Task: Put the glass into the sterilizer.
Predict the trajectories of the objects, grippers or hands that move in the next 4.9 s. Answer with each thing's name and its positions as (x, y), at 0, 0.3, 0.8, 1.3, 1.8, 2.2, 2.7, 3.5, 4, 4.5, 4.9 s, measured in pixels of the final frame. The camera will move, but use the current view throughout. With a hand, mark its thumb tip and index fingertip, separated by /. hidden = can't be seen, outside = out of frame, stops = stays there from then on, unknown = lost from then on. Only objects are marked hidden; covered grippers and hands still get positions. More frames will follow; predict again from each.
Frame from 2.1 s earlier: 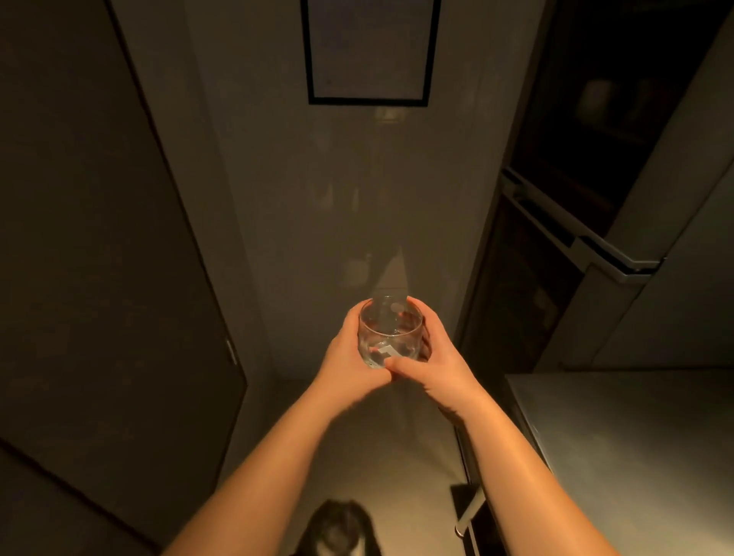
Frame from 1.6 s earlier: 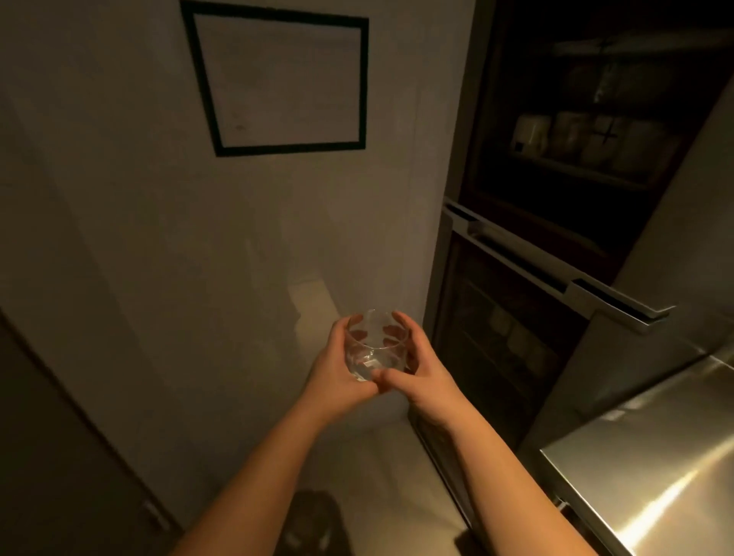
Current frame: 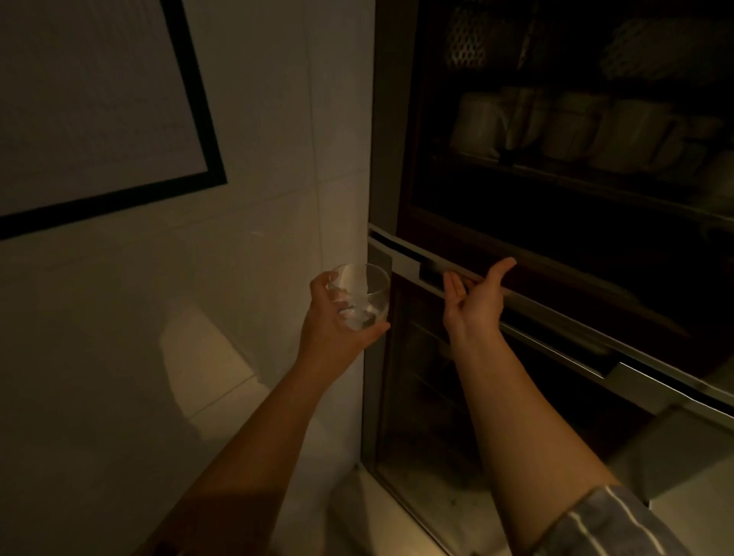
clear glass cup: (360, 296) (332, 308) (239, 522) outside hidden hidden hidden hidden hidden outside outside
sterilizer door with red-trimmed window: (568, 149) (550, 154) (567, 194) outside hidden hidden hidden hidden hidden hidden hidden
left hand: (390, 325)/(340, 274) (369, 339)/(306, 286) outside/(187, 485) outside unknown
right hand: (503, 255)/(488, 274) (484, 291)/(469, 294) (450, 395)/(446, 380) outside outside unknown

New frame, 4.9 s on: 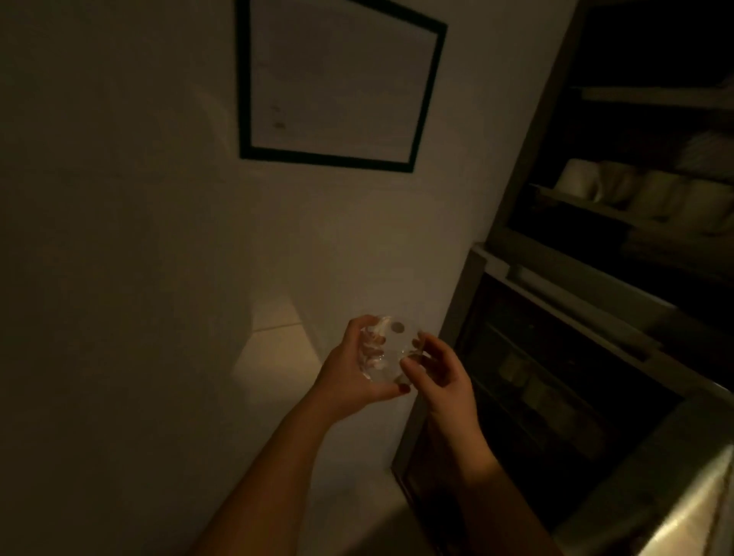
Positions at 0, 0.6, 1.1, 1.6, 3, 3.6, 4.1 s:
clear glass cup: (389, 350) (495, 354) (562, 372) (595, 301) (704, 144) outside outside
left hand: (407, 391)/(383, 323) (504, 393)/(498, 326) (551, 398)/(573, 339) (576, 317)/(607, 270) (660, 123)/(676, 123) outside outside
right hand: (402, 361)/(418, 331) (499, 362)/(521, 346) (562, 370)/(590, 359) (584, 290)/(626, 285) (661, 137)/(733, 114) outside outside

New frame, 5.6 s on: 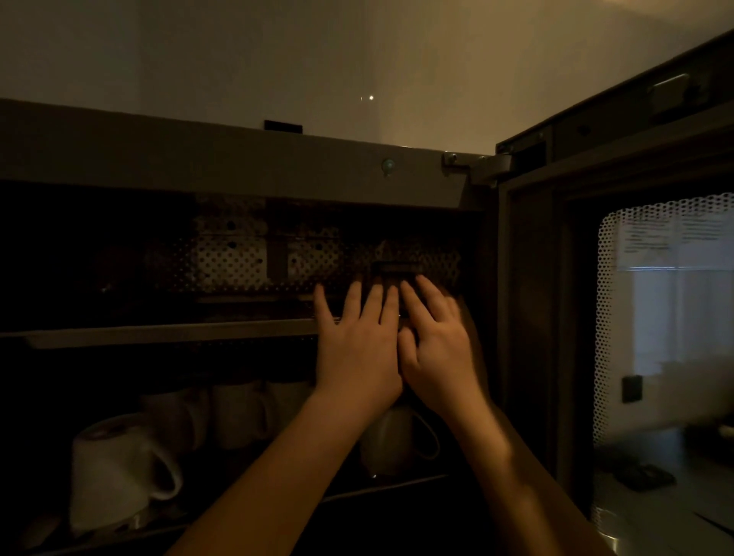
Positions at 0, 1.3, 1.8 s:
left hand: (408, 339)/(396, 273) outside/(415, 447) unknown
right hand: (403, 322)/(404, 288) (507, 537)/(488, 424) unknown

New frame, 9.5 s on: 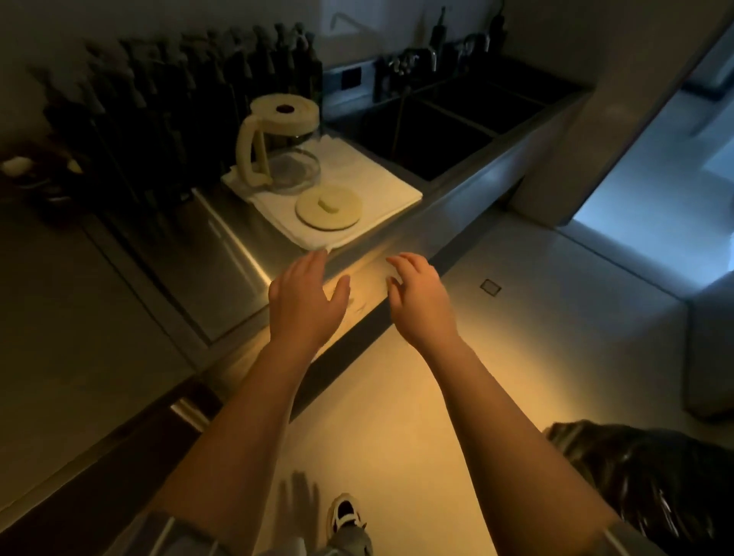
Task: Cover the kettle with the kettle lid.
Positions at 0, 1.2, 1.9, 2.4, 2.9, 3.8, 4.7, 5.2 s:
glass kettle with cream handle and base: (283, 144) (283, 144) (289, 138) (296, 134) (304, 143) (259, 145) (231, 166) (237, 162)
left hand: (346, 275)/(327, 250) (310, 130)/(281, 123) (298, 121)/(236, 110) (303, 129)/(261, 114) (260, 125)/(270, 134) (248, 164)/(197, 163) (231, 185)/(184, 208) (252, 176)/(176, 176)
right hand: (389, 278)/(388, 255) (340, 129)/(329, 121) (296, 100)/(298, 96) (306, 102)/(306, 98) (321, 102)/(315, 125) (288, 144)/(258, 105) (267, 178)/(231, 136) (282, 185)/(258, 152)

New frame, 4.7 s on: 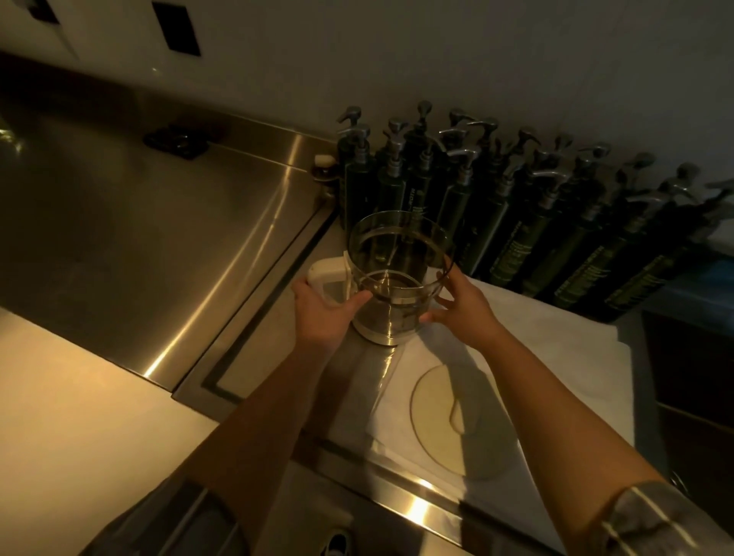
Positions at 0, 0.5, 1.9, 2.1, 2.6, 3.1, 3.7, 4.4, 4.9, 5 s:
glass kettle with cream handle and base: (395, 279) (391, 283) (388, 286) (392, 291) (386, 297) (390, 296) (381, 295) (57, 300) outside outside
round cream kettle lid: (461, 418) (461, 418) (433, 255) (396, 243) (388, 251) (394, 249) (380, 247) (23, 240) outside outside
left hand: (367, 295)/(316, 276) (386, 307)/(320, 253) (388, 304)/(334, 253) (387, 304)/(329, 254) (386, 304)/(330, 254) (384, 308)/(332, 254) (377, 306)/(319, 258) (66, 313)/outside outside outside
right hand: (420, 318)/(436, 252) (416, 341)/(446, 286) (427, 267)/(430, 231) (395, 249)/(391, 218) (387, 258)/(380, 229) (383, 292)/(455, 239) (375, 300)/(420, 239) (45, 310)/(99, 213) outside outside

